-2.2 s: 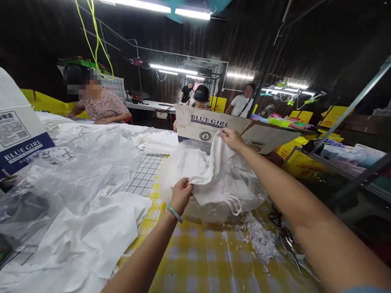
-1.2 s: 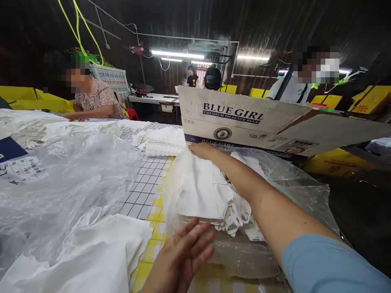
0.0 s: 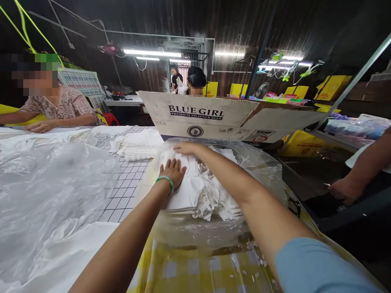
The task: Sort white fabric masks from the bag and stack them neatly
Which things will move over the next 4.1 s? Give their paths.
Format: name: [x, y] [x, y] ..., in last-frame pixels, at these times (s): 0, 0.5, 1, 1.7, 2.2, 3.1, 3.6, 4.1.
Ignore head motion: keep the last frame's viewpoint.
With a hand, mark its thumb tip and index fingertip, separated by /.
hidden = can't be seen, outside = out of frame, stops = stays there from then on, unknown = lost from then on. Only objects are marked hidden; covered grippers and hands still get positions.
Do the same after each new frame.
left hand: [185, 167]/[179, 161] [201, 169]/[192, 157] unknown
right hand: [176, 152]/[174, 152] [201, 194]/[201, 181] [215, 159]/[210, 156] [214, 188]/[218, 187] [237, 181]/[237, 179] [232, 191]/[231, 189] [216, 159]/[210, 157] unknown

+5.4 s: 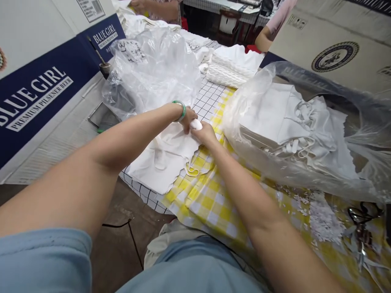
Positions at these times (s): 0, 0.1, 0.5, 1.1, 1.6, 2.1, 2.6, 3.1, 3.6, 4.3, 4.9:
white scalloped fabric piece with straps: [174, 142] [175, 140] [175, 140] [208, 81] [300, 179] [243, 217] [240, 210] [249, 216] outside [253, 209] [258, 209]
right hand: [192, 131]/[195, 127] [195, 131]/[199, 124] [190, 123]/[192, 122] [218, 114]/[226, 78] [331, 236]/[330, 226] [291, 224]/[284, 218] [290, 205]/[292, 206] [291, 210]/[291, 206] outside [307, 210]/[305, 207] [267, 201]/[273, 187]

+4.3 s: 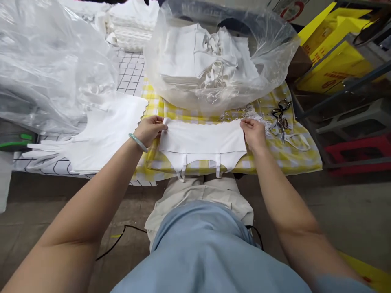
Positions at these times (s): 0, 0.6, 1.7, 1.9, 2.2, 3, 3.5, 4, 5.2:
white scalloped fabric piece with straps: [101, 134] [101, 134] [101, 134] [101, 134] [101, 134] [103, 131] outside [202, 113] [201, 138]
left hand: [170, 128]/[166, 122] [193, 136]/[190, 120] [168, 145]/[169, 138] [172, 148]/[171, 137] [142, 142]/[145, 135] [107, 88]/[106, 86] unknown
right hand: [239, 122]/[240, 122] [213, 132]/[217, 121] [172, 133]/[172, 119] [169, 137]/[166, 123] [159, 129]/[156, 118] [106, 102]/[110, 93] [86, 119]/[95, 118] [342, 90]/[324, 91] [239, 127]/[239, 127]

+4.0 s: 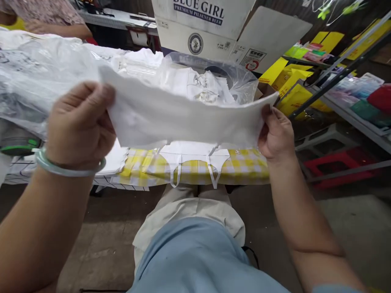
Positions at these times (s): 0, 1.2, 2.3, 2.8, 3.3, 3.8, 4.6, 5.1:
white scalloped fabric piece with straps: [189, 118] [191, 148] [197, 146] stops
bunch of white scalloped fabric pieces: [110, 161] [110, 161] [110, 161] [110, 161] [110, 161] [110, 161] [101, 143] outside
right hand: [264, 106]/[259, 108] [223, 138]/[223, 139] [223, 155]/[222, 152] [220, 189]/[220, 189] [225, 186]/[228, 178] [134, 115]/[133, 114] [97, 128]/[102, 123] [87, 124]/[91, 119]

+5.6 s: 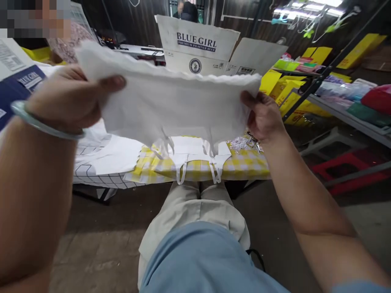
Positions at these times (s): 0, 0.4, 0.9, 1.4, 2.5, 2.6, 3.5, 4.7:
bunch of white scalloped fabric pieces: [177, 106] [201, 148] [199, 151] [198, 151] [196, 150] stops
left hand: [123, 80]/[121, 71] [179, 134]/[177, 134] [181, 140]/[177, 138] [178, 140]/[174, 138] unknown
right hand: [250, 87]/[234, 95] [229, 134]/[229, 136] [224, 142]/[225, 139] [223, 143]/[222, 142] [218, 181]/[220, 179] [217, 179]/[220, 179] [233, 180]/[233, 178] [217, 186]/[219, 188]

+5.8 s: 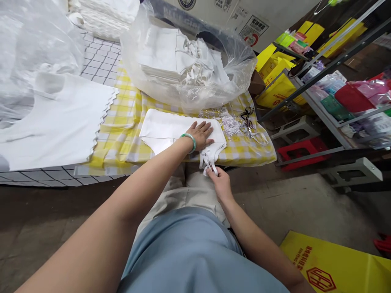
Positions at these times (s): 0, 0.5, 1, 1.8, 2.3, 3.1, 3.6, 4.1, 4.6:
right hand: [206, 168]/[207, 172] [221, 173]/[218, 170] [222, 172]/[225, 162] [211, 179]/[210, 175] [213, 186]/[207, 189] [201, 180]/[203, 179] [197, 171]/[200, 170] [197, 165]/[196, 168] [199, 166]/[198, 170]

